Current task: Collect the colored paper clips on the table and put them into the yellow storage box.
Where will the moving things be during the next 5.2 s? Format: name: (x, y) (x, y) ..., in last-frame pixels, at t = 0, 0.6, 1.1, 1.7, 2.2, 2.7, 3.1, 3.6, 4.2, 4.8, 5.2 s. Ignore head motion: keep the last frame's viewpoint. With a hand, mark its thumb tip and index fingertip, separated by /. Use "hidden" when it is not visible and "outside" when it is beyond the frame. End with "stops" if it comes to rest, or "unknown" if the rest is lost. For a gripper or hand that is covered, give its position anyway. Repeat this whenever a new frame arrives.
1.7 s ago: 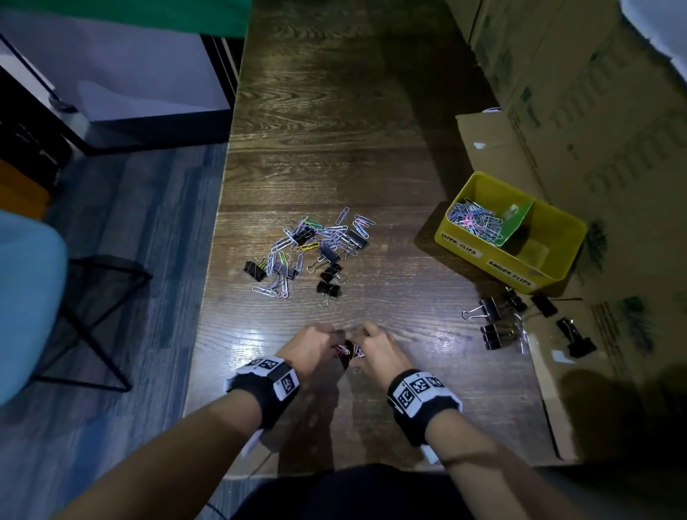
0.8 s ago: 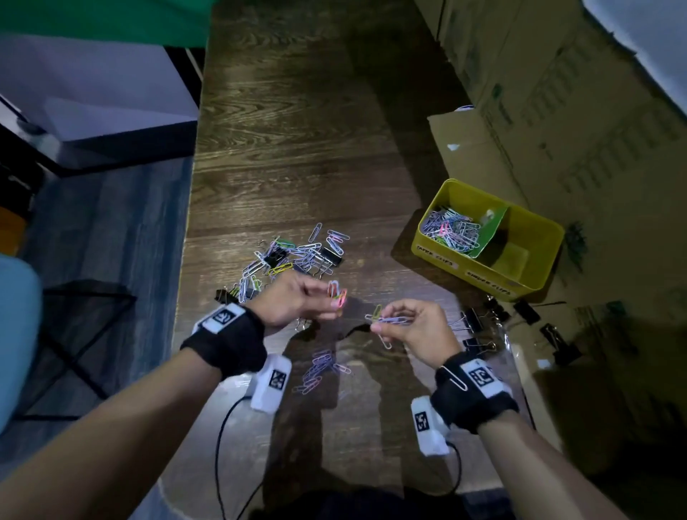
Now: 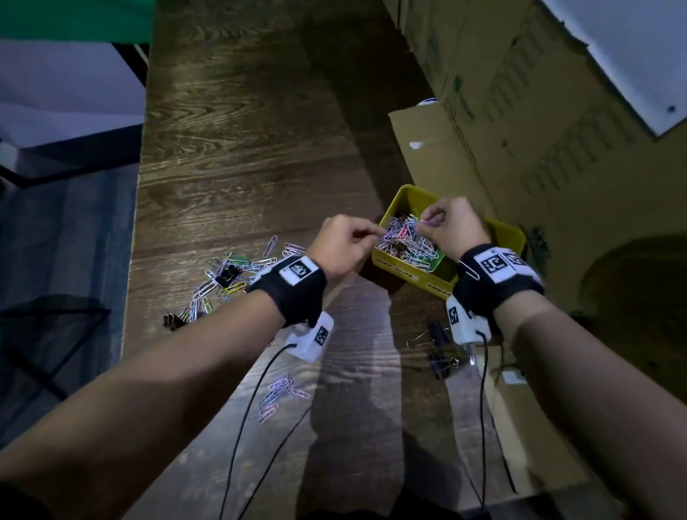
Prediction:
small bunch of colored paper clips: (275, 397) (283, 390) (286, 389) (288, 388) (251, 387) (264, 389) (291, 345) (329, 283) (392, 232) hidden hidden
a few colored paper clips: (299, 392) (299, 392) hidden hidden hidden (293, 384) (302, 379) (411, 286) (399, 226) hidden hidden
black binder clip: (256, 293) (256, 293) (256, 293) (256, 293) (256, 293) (256, 293) (256, 293) (256, 293) (256, 293) (250, 297) (238, 303)
black binder clip: (260, 314) (260, 314) (260, 314) (260, 314) (260, 314) (260, 314) (260, 314) (260, 314) (260, 314) (266, 326) (270, 335)
left hand: (375, 240)/(386, 235) (259, 427)/(281, 374) (276, 424)/(278, 403) (272, 406)/(280, 394) (236, 401)/(241, 400) (258, 404)/(248, 424) (262, 421)/(261, 417) (337, 277)/(334, 285) (381, 239)/(394, 232) (218, 327)/(217, 308) (239, 361)/(240, 343)
right hand: (415, 228)/(419, 223) (317, 376)/(314, 347) (293, 413)/(299, 398) (303, 409)/(297, 397) (302, 411)/(302, 412) (295, 378)/(287, 397) (311, 374)/(301, 388) (415, 278)/(400, 286) (403, 231)/(389, 221) (263, 343)/(248, 318) (270, 346)/(272, 336)

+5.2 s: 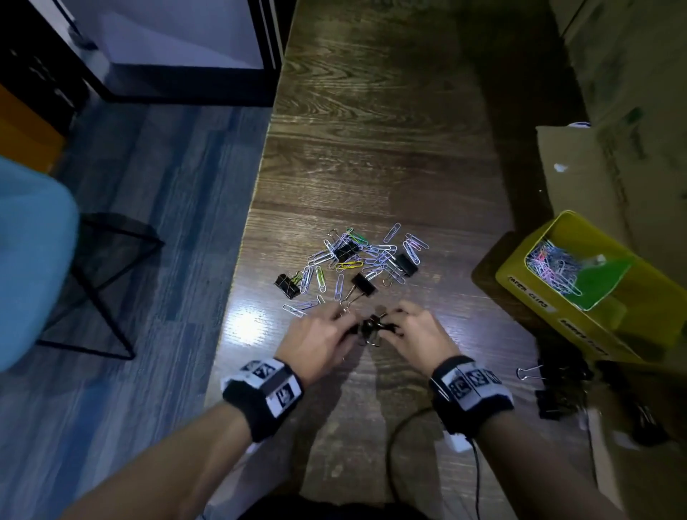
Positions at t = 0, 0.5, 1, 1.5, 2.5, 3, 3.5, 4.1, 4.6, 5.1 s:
bunch of pale paper clips: (320, 263) (320, 263) (320, 263) (320, 263) (320, 263) (320, 263) (347, 277) (348, 295) (332, 299) (330, 290)
large bunch of colored paper clips: (376, 256) (376, 256) (376, 256) (376, 256) (365, 257) (353, 259) (372, 273) (372, 291) (359, 297) (361, 296)
black binder clip: (287, 285) (287, 285) (287, 285) (289, 272) (293, 244) (293, 238) stops
black binder clip: (346, 251) (346, 251) (346, 251) (332, 215) (320, 208) stops
black binder clip: (405, 265) (405, 265) (406, 264) (434, 263) (457, 282) stops
black binder clip: (363, 284) (367, 288) hidden hidden hidden (456, 311) stops
black binder clip: (386, 325) (453, 334) (432, 354) stops
black binder clip: (368, 326) (384, 370) stops
left hand: (354, 342)/(356, 324) (376, 302)/(363, 283) (406, 292)/(391, 275) (335, 217)/(332, 212) (296, 247)/(295, 234) (318, 295)/(301, 271) (348, 250)/(348, 233) (353, 292)/(357, 261) (343, 313)/(333, 269) (335, 297)/(339, 279)
right hand: (382, 335)/(381, 325) (436, 355)/(446, 329) (414, 274)/(416, 253) (440, 269)/(437, 256) (375, 274)/(390, 241) (351, 273)/(367, 237) (371, 312)/(393, 267) (359, 312)/(394, 254) (351, 321)/(370, 270) (363, 308)/(369, 287)

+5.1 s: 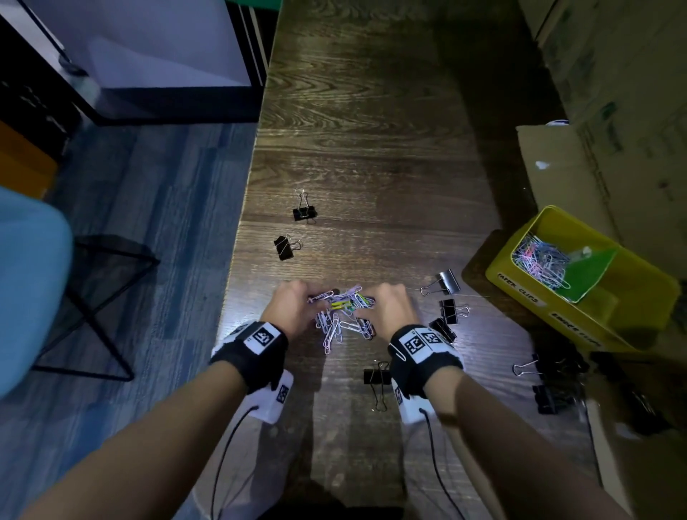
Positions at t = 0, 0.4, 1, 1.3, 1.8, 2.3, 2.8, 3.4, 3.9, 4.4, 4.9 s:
bunch of pale paper clips: (322, 297) (319, 289) (382, 207) (513, 203) (527, 241) hidden hidden hidden hidden hidden hidden
large bunch of colored paper clips: (353, 301) (366, 293) (473, 251) (645, 208) (618, 222) (561, 253) hidden hidden hidden hidden hidden
bunch of blue and green paper clips: hidden hidden (365, 310) (365, 310) (365, 314) (366, 319) (367, 324) (345, 327) (326, 329) (324, 317) (359, 265)
bunch of white paper clips: hidden hidden hidden hidden hidden hidden hidden (349, 303) (338, 326) (351, 314) (416, 274)
left hand: (327, 304)/(331, 286) (315, 287)/(318, 266) (405, 203)/(407, 186) (546, 193)/(552, 177) (557, 251)/(559, 242) (418, 237)/(427, 237) (357, 324)/(368, 304) (324, 343)/(339, 318) (322, 330)/(330, 321) (317, 325)/(318, 320) (351, 275)/(349, 273)
right hand: (355, 313)/(361, 292) (358, 305)/(374, 283) (465, 263)/(471, 237) (609, 228)/(633, 199) (600, 233)/(614, 218) (553, 254)/(550, 236) (420, 317)/(406, 306) (335, 348)/(348, 303) (354, 329)/(344, 320) (357, 320)/(356, 318) (410, 283)/(413, 276)

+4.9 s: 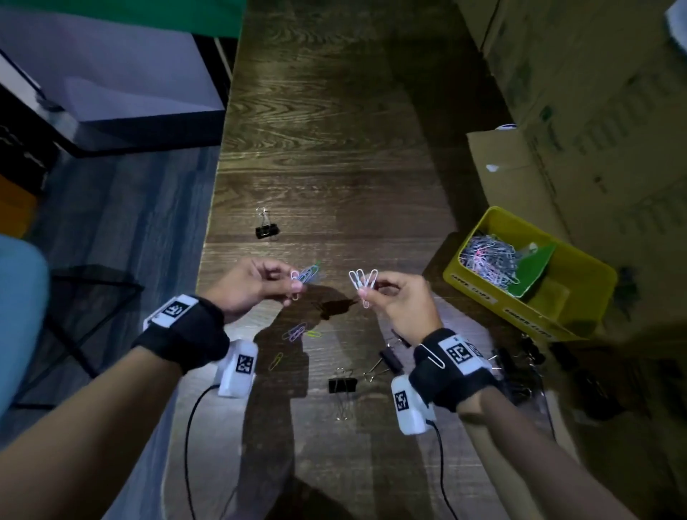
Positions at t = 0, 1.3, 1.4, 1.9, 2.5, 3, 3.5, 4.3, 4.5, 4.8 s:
bunch of white paper clips: (363, 282) (482, 253) hidden hidden hidden hidden hidden hidden hidden hidden
a few pink paper clips: (294, 333) hidden hidden (296, 333) (297, 333) (262, 325) (263, 330) (424, 244) (497, 231) hidden
yellow-green paper clips: (312, 333) (312, 333) (312, 333) (312, 333) (290, 350) (271, 364) (338, 329) (476, 258) (530, 231) hidden
left hand: (301, 288)/(301, 286) (459, 275)/(463, 275) (428, 289)/(431, 289) (276, 345)/(290, 332) (288, 332)/(293, 332) (259, 332)/(260, 331) (259, 338)/(262, 337) (418, 254)/(428, 247) (496, 234)/(502, 235) (493, 233)/(506, 224)
right hand: (359, 291)/(360, 284) (471, 250)/(466, 242) (454, 258)/(447, 252) (344, 315)/(331, 305) (330, 340)/(319, 343) (285, 370)/(287, 370) (293, 358)/(276, 355) (474, 269)/(473, 263) (531, 232)/(524, 227) (536, 242)/(528, 230)

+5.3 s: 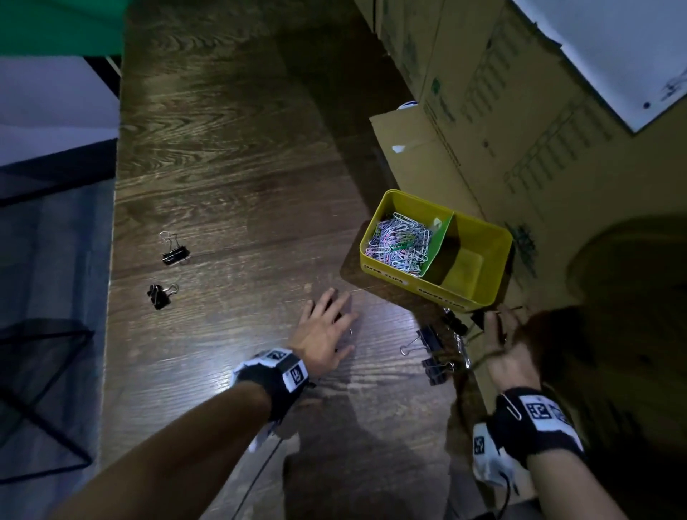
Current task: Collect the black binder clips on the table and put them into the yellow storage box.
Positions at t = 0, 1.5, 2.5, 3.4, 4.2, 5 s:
handful of black binder clips: hidden (276, 405) (274, 398) (264, 398) (290, 377) (454, 241)
handful of black binder clips: hidden (303, 359) (352, 381) (361, 356) (368, 363) (490, 244)
left hand: (353, 346)/(357, 311) (251, 388)/(259, 355) (275, 430)/(268, 391) (280, 415)/(268, 410) (303, 396)/(302, 370) (472, 240)/(460, 228)
right hand: (488, 313)/(495, 306) (301, 342)/(314, 312) (352, 392)/(348, 362) (370, 343)/(351, 345) (361, 372)/(365, 359) (481, 245)/(491, 226)

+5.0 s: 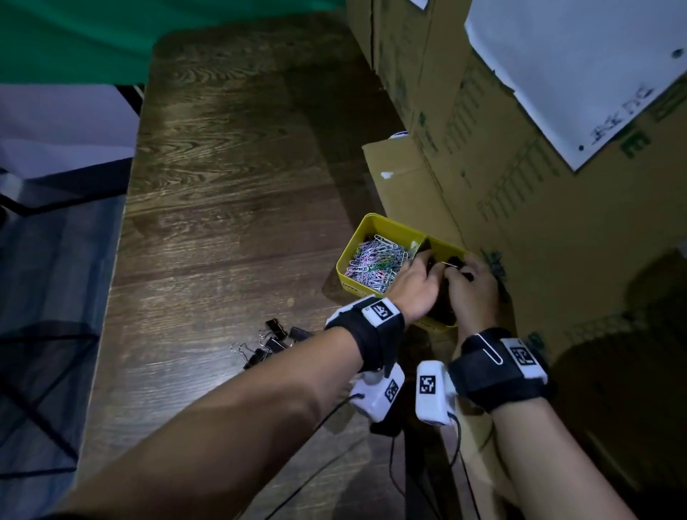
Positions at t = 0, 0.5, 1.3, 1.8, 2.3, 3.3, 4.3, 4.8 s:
yellow storage box: (406, 270) (394, 269) (351, 268) stops
handful of black binder clips: (432, 264) (388, 289) (388, 289) (388, 289) (388, 289) hidden hidden hidden
handful of black binder clips: (453, 268) (395, 288) (395, 288) (395, 288) (395, 288) hidden hidden hidden
handful of black binder clips: hidden hidden (258, 374) (235, 382) (281, 396) (376, 245) (368, 279) (368, 279)
pair of black binder clips: hidden (325, 364) (316, 360) (336, 357) (357, 350) (392, 253) (382, 284) (382, 284)
black binder clip: hidden hidden hidden (253, 367) (253, 367) hidden (251, 366) (216, 354)
black binder clip: (306, 334) (306, 334) (306, 334) (306, 334) (306, 334) hidden (306, 334) (330, 350)
left hand: (439, 264)/(432, 252) (313, 320)/(320, 322) (257, 391)/(258, 360) (227, 372)/(234, 360) (279, 408)/(276, 393) (375, 252)/(375, 235) (257, 383)/(264, 343) (230, 357)/(229, 345)
right hand: (447, 269)/(461, 251) (432, 305)/(463, 261) (322, 374)/(317, 347) (346, 357)/(336, 358) (366, 336)/(351, 350) (397, 252)/(387, 261) (294, 366)/(281, 329) (310, 361)/(308, 350)

